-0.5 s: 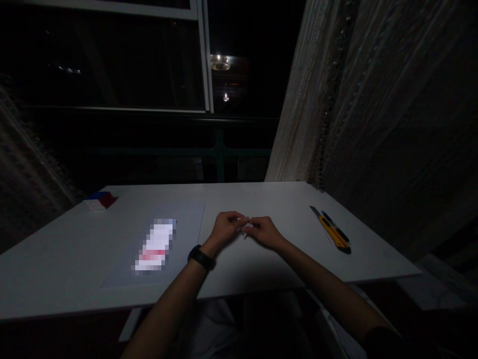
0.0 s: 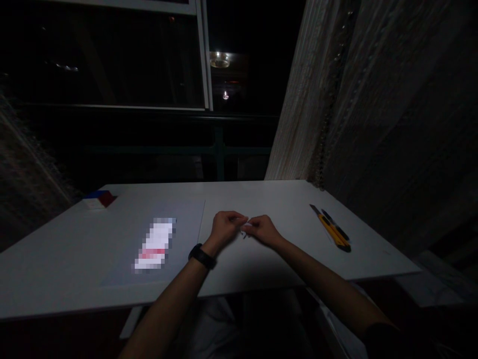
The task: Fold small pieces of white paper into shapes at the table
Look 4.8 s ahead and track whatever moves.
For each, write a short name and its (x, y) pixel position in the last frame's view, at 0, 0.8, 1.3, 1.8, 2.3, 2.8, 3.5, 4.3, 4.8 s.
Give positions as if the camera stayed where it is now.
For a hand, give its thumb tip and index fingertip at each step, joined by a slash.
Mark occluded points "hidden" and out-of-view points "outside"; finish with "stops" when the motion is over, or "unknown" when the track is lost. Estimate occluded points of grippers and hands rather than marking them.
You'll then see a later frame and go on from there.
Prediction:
left hand: (247, 220)/(245, 221) (249, 221)/(245, 225) (248, 219)/(245, 222) (247, 217)/(245, 219) (246, 214)/(241, 213) (246, 216)/(242, 216) (244, 213)/(240, 209) (247, 221)/(244, 217) (247, 221)/(243, 219)
right hand: (241, 228)/(245, 233) (243, 229)/(243, 232) (242, 230)/(241, 227) (242, 229)/(243, 223) (246, 219)/(248, 216) (246, 221)/(249, 217) (245, 228)/(243, 217) (245, 236)/(243, 228) (244, 236)/(243, 228)

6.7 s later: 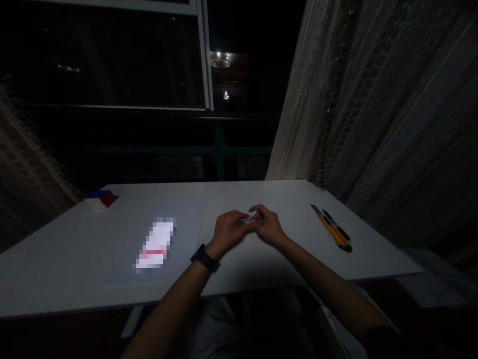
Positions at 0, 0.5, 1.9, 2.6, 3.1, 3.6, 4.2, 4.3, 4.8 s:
small folded white paper: (249, 219) (247, 219) (248, 219) (248, 220) (247, 221) (245, 223) (246, 222) (245, 221) (240, 216)
left hand: (255, 227)/(251, 219) (247, 218)/(249, 220) (245, 215)/(245, 217) (247, 216)/(247, 220) (248, 216)/(244, 220) (248, 216)/(244, 219) (247, 213)/(244, 224) (246, 211)/(243, 223) (239, 207)/(237, 222)
right hand: (251, 225)/(249, 213) (245, 226)/(245, 213) (243, 224)/(252, 227) (245, 222)/(251, 226) (247, 217)/(249, 221) (246, 217)/(249, 221) (247, 216)/(249, 223) (246, 215)/(248, 223) (240, 211)/(243, 219)

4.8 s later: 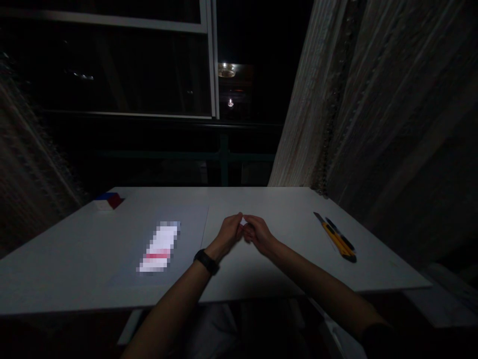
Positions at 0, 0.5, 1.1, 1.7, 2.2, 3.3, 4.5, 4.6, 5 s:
left hand: (243, 213)/(241, 227) (243, 217)/(240, 229) (243, 217)/(240, 227) (246, 218)/(246, 229) (247, 221)/(245, 230) (243, 220)/(241, 227) (247, 222)/(245, 216) stops

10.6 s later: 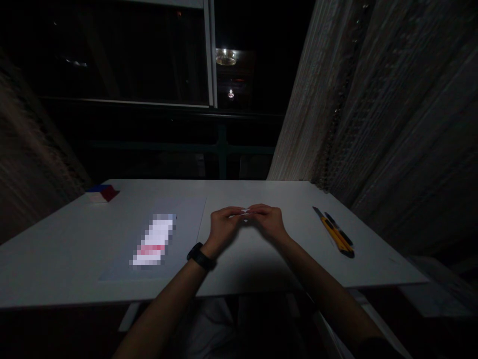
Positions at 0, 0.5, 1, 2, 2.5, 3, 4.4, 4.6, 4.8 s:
right hand: (248, 214)/(247, 214) (248, 213)/(248, 214) (247, 213)/(248, 211) (246, 214)/(248, 212) (246, 216)/(249, 213) (245, 214)/(249, 212) (248, 213)/(253, 209) (248, 213)/(253, 206) (248, 215)/(251, 203)

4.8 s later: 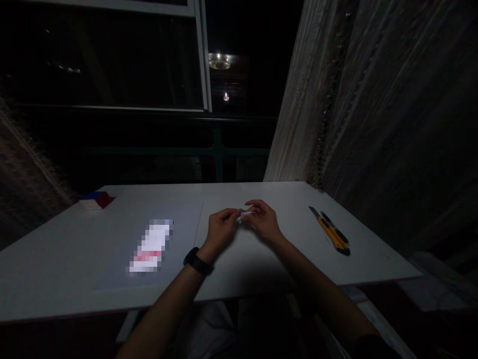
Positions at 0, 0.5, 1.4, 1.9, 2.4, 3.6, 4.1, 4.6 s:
small folded white paper: (243, 214) (244, 216) (244, 215) (241, 220) (240, 222) (244, 225) stops
left hand: (240, 213)/(243, 213) (243, 215)/(245, 212) (241, 212)/(241, 222) (240, 212)/(236, 223) (239, 212)/(234, 223) (248, 224)/(246, 229) (247, 224)/(245, 228) (244, 224)/(246, 224)
right hand: (243, 217)/(247, 205) (244, 219)/(248, 209) (242, 216)/(248, 212) (244, 212)/(246, 219) (242, 216)/(245, 223) (244, 221)/(251, 230) stops

